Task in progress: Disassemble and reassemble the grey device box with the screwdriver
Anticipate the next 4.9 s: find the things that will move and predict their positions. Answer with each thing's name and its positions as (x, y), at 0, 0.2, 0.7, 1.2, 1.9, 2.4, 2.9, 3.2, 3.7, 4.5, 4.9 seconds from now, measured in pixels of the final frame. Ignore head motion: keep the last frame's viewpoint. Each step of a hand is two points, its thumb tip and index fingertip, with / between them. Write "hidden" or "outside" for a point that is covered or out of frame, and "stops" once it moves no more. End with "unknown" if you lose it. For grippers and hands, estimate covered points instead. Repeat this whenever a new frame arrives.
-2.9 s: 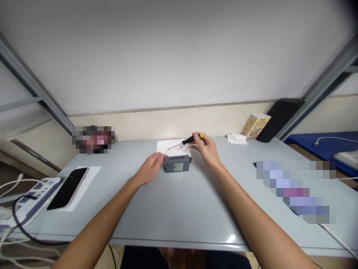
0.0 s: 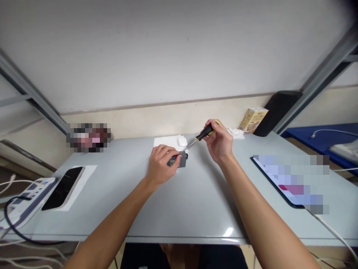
black and yellow screwdriver: (203, 134) (203, 135) (205, 135) (200, 135) (203, 131) (182, 141) (174, 145) (176, 143) (177, 140) (187, 141) (186, 140)
left hand: (178, 155)/(179, 157) (179, 154)/(180, 157) (181, 157)/(183, 156) (181, 157)/(183, 157) (180, 158)/(183, 159) (160, 145)/(167, 144) (155, 151)/(158, 151) (157, 151)/(158, 152) (159, 149)/(160, 148) (163, 154)/(168, 150) (163, 155)/(169, 151)
right hand: (211, 123)/(209, 126) (211, 122)/(208, 126) (213, 121)/(212, 125) (205, 124)/(200, 119) (212, 117)/(207, 123) (186, 133)/(184, 136) (178, 141)/(177, 141) (181, 138)/(178, 138) (184, 134)/(181, 136) (193, 132)/(189, 136) (193, 132)/(189, 136)

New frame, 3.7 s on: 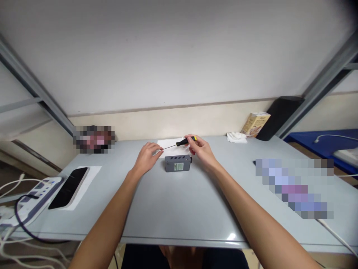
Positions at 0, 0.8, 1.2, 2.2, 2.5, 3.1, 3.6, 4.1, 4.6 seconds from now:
black and yellow screwdriver: (181, 143) (191, 144) (190, 143) (195, 140) (195, 140) (178, 148) (177, 148) (180, 146) (181, 145)
left hand: (163, 151)/(164, 150) (167, 155)/(172, 152) (167, 156)/(173, 152) (168, 161)/(175, 156) (168, 162)/(175, 156) (154, 151)/(157, 151) (157, 155)/(160, 154) (161, 154)/(161, 155) (161, 152)/(163, 154)
right hand: (188, 137)/(185, 138) (198, 134)/(193, 138) (197, 135)/(193, 138) (204, 131)/(199, 135) (204, 130)/(199, 134) (182, 143)/(180, 145) (182, 143)/(180, 144) (186, 139)/(183, 141) (188, 138)/(184, 140)

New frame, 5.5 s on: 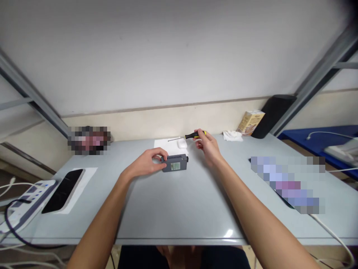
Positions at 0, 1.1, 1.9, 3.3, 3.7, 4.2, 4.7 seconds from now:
black and yellow screwdriver: (190, 136) (193, 135) (203, 134) (201, 137) (205, 138) (202, 138) (200, 138)
grey device box: (175, 163) (182, 172) (173, 162) stops
left hand: (167, 166)/(165, 163) (175, 180)/(178, 163) (165, 155)/(163, 167) (178, 160)/(182, 157) stops
right hand: (197, 129)/(194, 132) (203, 127)/(199, 131) (216, 123)/(211, 129) (208, 126)/(205, 131) (215, 124)/(211, 132) (213, 124)/(208, 131) (208, 126)/(205, 133)

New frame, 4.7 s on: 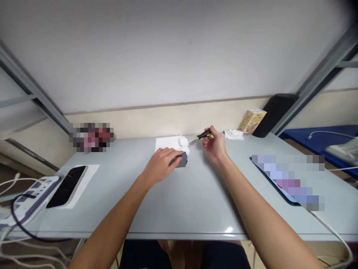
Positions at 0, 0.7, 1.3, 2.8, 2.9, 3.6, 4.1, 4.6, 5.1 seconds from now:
black and yellow screwdriver: (202, 136) (189, 139) (192, 142) (202, 137) stops
grey device box: (177, 160) (175, 160) (196, 175) (177, 160) stops
left hand: (180, 158)/(184, 154) (169, 152)/(171, 151) (196, 180)/(206, 170) (180, 158)/(182, 153) (180, 158)/(183, 154) stops
right hand: (210, 124)/(207, 131) (194, 129)/(192, 135) (196, 129)/(195, 137) (209, 126)/(207, 131) (208, 126)/(207, 131) (210, 125)/(207, 130) stops

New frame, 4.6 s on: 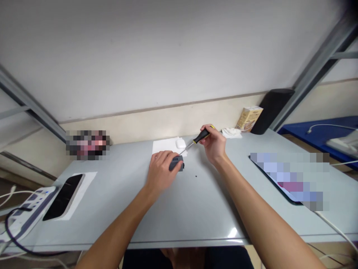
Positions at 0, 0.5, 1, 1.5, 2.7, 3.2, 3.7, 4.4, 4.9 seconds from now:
black and yellow screwdriver: (198, 138) (199, 138) (203, 149) (200, 145) (190, 140) (188, 140) (183, 142) (183, 142) (174, 145)
tiny black screw: (196, 176) (196, 176) (196, 176) (187, 167) hidden hidden hidden hidden hidden
left hand: (179, 160)/(179, 158) (179, 161)/(180, 158) (179, 162)/(182, 158) (174, 159)/(178, 155) (170, 155)/(169, 158) (168, 154)/(167, 156) (156, 151)/(160, 150) (160, 159)/(165, 156) (148, 152)/(152, 152)
right hand: (206, 126)/(204, 131) (207, 126)/(205, 131) (199, 136)/(201, 142) (202, 129)/(201, 135) (199, 126)/(196, 132) (197, 127)/(194, 133) (189, 130)/(187, 135) (189, 131)/(187, 136) (179, 140)/(178, 141)

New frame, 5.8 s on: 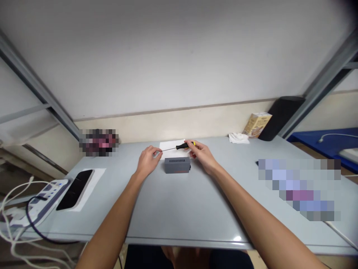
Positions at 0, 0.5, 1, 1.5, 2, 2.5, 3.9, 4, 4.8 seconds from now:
black and yellow screwdriver: (181, 146) (182, 146) (182, 145) (183, 145) (183, 146) (187, 144) (195, 139) (197, 137) (207, 142)
left hand: (161, 153)/(162, 153) (161, 152)/(163, 153) (162, 152)/(163, 154) (162, 152)/(163, 153) (162, 153)/(163, 153) (162, 150)/(164, 150) (174, 180)/(179, 162) (175, 179)/(178, 162) (170, 156)/(174, 159)
right hand: (187, 141)/(184, 143) (189, 140)/(185, 142) (189, 139)/(185, 141) (189, 139)/(185, 141) (189, 139)/(186, 142) (194, 137)/(190, 140) (203, 131)/(199, 136) (206, 130)/(202, 134) (216, 129)/(213, 135)

